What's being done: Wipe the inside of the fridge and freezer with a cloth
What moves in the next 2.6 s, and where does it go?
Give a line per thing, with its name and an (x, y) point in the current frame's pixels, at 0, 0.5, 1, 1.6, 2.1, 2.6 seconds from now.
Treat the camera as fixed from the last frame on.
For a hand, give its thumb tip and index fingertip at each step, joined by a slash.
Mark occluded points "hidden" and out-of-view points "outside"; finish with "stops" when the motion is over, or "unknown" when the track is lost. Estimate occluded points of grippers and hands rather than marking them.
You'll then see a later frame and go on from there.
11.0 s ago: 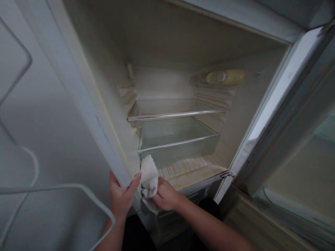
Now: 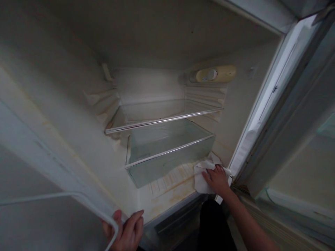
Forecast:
white cloth: (206, 174) (192, 178) (173, 184) (204, 232) (182, 213) (164, 198)
clear green-tinted plastic drawer: (169, 151) (169, 151) (170, 151) (179, 186) (178, 190) (178, 189)

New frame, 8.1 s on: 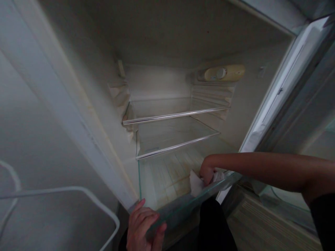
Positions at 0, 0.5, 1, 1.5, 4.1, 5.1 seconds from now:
white cloth: (202, 181) (151, 188) (164, 177) (176, 169) (188, 181) (216, 178)
right hand: (209, 192)/(211, 187) (152, 195)/(149, 186) unknown

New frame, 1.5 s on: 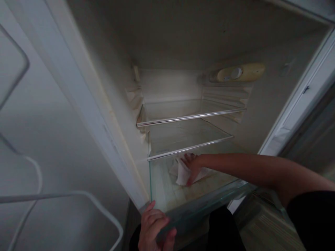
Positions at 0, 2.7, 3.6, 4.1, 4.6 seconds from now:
white cloth: (185, 171) (198, 185) (229, 184) (162, 217) (241, 202)
right hand: (189, 188)/(181, 159) (184, 194)/(183, 172) (222, 190)/(238, 200) (167, 246)/(168, 235) (232, 207)/(240, 187)

